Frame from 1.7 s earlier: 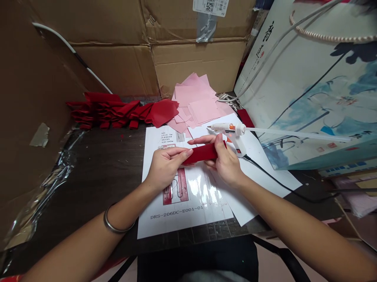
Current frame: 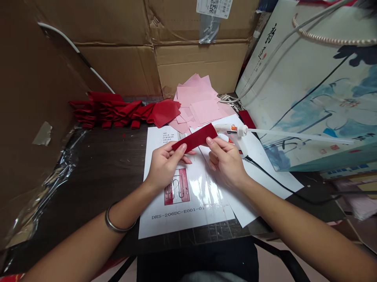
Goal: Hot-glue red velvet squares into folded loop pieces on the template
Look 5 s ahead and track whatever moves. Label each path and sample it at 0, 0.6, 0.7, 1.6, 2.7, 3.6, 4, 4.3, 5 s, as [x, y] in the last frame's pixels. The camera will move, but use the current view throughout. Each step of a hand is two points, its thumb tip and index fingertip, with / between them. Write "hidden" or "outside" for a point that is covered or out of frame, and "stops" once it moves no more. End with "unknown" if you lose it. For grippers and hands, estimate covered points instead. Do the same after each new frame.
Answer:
folded red velvet loop: [195, 139] [191, 166] [191, 165] [194, 158] [188, 154] [185, 141] [185, 141] [186, 142] [193, 153]
left hand: [188, 145]/[191, 146] [192, 150]/[191, 152] [191, 149]/[190, 151] [189, 144]/[186, 147] [170, 137]/[191, 138] [173, 136]/[173, 144] [173, 135]/[172, 144] [176, 136]/[175, 142] [191, 154]/[198, 151]
right hand: [207, 139]/[210, 152] [193, 158]/[193, 160] [192, 156]/[193, 157] [192, 157]/[190, 161] [191, 157]/[189, 163] [199, 151]/[193, 145] [200, 151]/[194, 148] [205, 147]/[197, 147] [198, 157]/[195, 151]

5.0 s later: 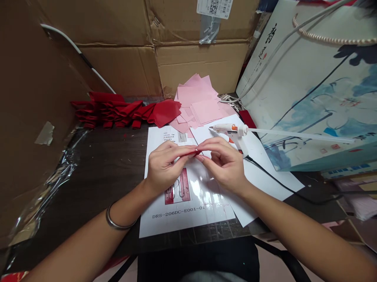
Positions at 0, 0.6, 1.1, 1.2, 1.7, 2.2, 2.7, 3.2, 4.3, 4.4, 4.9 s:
folded red velvet loop: [193, 153] [194, 149] [195, 167] [196, 169] [198, 170] [200, 167] [202, 171] [200, 166] [197, 156] [196, 142] [195, 137]
left hand: [192, 154]/[199, 151] [195, 157]/[198, 150] [191, 153]/[193, 156] [191, 154]/[193, 158] [192, 156]/[193, 160] [193, 156]/[193, 155] [196, 157]/[195, 157] [195, 154]/[196, 153] [194, 155]/[196, 152] [195, 155]/[196, 152] [195, 155]/[197, 155]
right hand: [199, 156]/[196, 150] [201, 154]/[198, 154] [200, 152]/[203, 160] [200, 152]/[203, 161] [200, 153]/[203, 161] [199, 151]/[200, 158] [197, 153]/[193, 157] [198, 152]/[198, 157] [198, 154]/[195, 152] stops

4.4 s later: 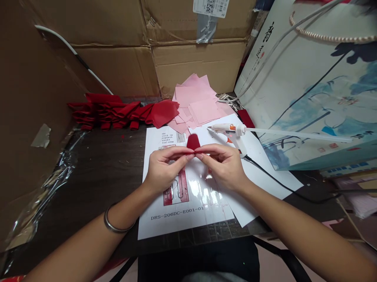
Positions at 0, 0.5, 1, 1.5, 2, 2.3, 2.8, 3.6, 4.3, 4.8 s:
folded red velvet loop: [193, 143] [193, 138] [193, 137] [193, 139] [194, 140] [196, 141] [192, 143] [121, 92] [102, 99] [102, 99]
left hand: [193, 156]/[194, 153] [193, 156]/[194, 156] [193, 157]/[194, 154] [193, 158]/[194, 155] [194, 158]/[194, 157] [194, 157]/[193, 156] [192, 155]/[193, 152] [128, 89]/[118, 83] [164, 122]/[158, 119] [162, 123]/[159, 120]
right hand: [197, 155]/[193, 153] [195, 158]/[194, 155] [196, 157]/[195, 155] [195, 158]/[194, 156] [195, 159]/[194, 157] [195, 158]/[194, 157] [197, 157]/[192, 152] [197, 146]/[193, 147] [196, 148]/[192, 150] unknown

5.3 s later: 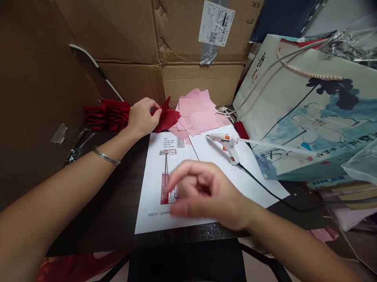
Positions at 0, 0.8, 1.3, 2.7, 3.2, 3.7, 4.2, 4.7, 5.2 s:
red velvet square: [164, 112] [188, 147] [187, 154] [190, 158] [189, 158] [190, 155] [189, 165] [191, 152] [191, 157]
left hand: [160, 112]/[159, 113] [174, 141]/[172, 143] [183, 154]/[176, 142] [182, 153]/[183, 153] [182, 152]/[183, 150] [185, 157]/[182, 154] stops
right hand: [171, 198]/[172, 185] [189, 150]/[189, 147] [196, 154]/[189, 151] [197, 151]/[192, 153] [196, 153]/[196, 160] [197, 153]/[194, 151] [193, 158]/[191, 157] [198, 150]/[195, 149] [198, 151]/[198, 153]

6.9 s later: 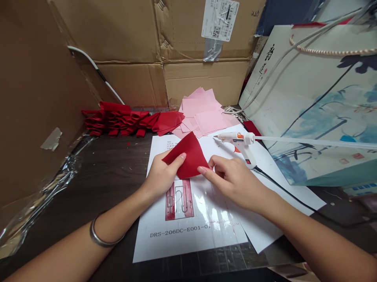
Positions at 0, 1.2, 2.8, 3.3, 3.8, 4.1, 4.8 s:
red velvet square: [187, 156] [195, 170] [190, 164] [187, 152] [191, 160] [192, 160] [200, 155]
white hot glue gun: [239, 141] [234, 133] [236, 137] stops
left hand: [189, 154]/[188, 159] [178, 153]/[186, 138] [188, 156]/[186, 154] [183, 149]/[182, 147] [185, 158]/[176, 170] [186, 157]/[176, 169] [187, 152]/[186, 154]
right hand: [199, 171]/[216, 183] [227, 138]/[229, 151] unknown

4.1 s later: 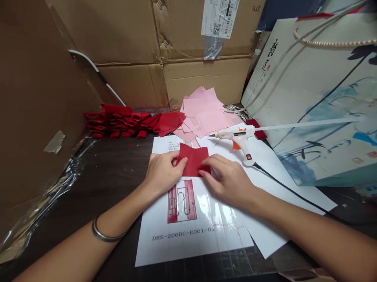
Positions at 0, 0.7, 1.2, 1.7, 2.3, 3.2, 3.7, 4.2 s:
red velvet square: [193, 161] [201, 155] [199, 166] [194, 168] [195, 167] [196, 166] [198, 166] [200, 164]
left hand: [187, 158]/[177, 170] [187, 153]/[187, 155] [177, 148]/[185, 159] [187, 160]/[177, 171] [193, 160]/[186, 172] [192, 171]/[198, 162] [193, 171]/[199, 159] [196, 174]/[201, 160]
right hand: [204, 171]/[199, 169] [213, 156]/[210, 159] [213, 157]/[211, 169] [203, 178]/[196, 162] [207, 174]/[197, 163] [208, 170]/[201, 159] [207, 165]/[199, 158] [212, 164]/[204, 156]

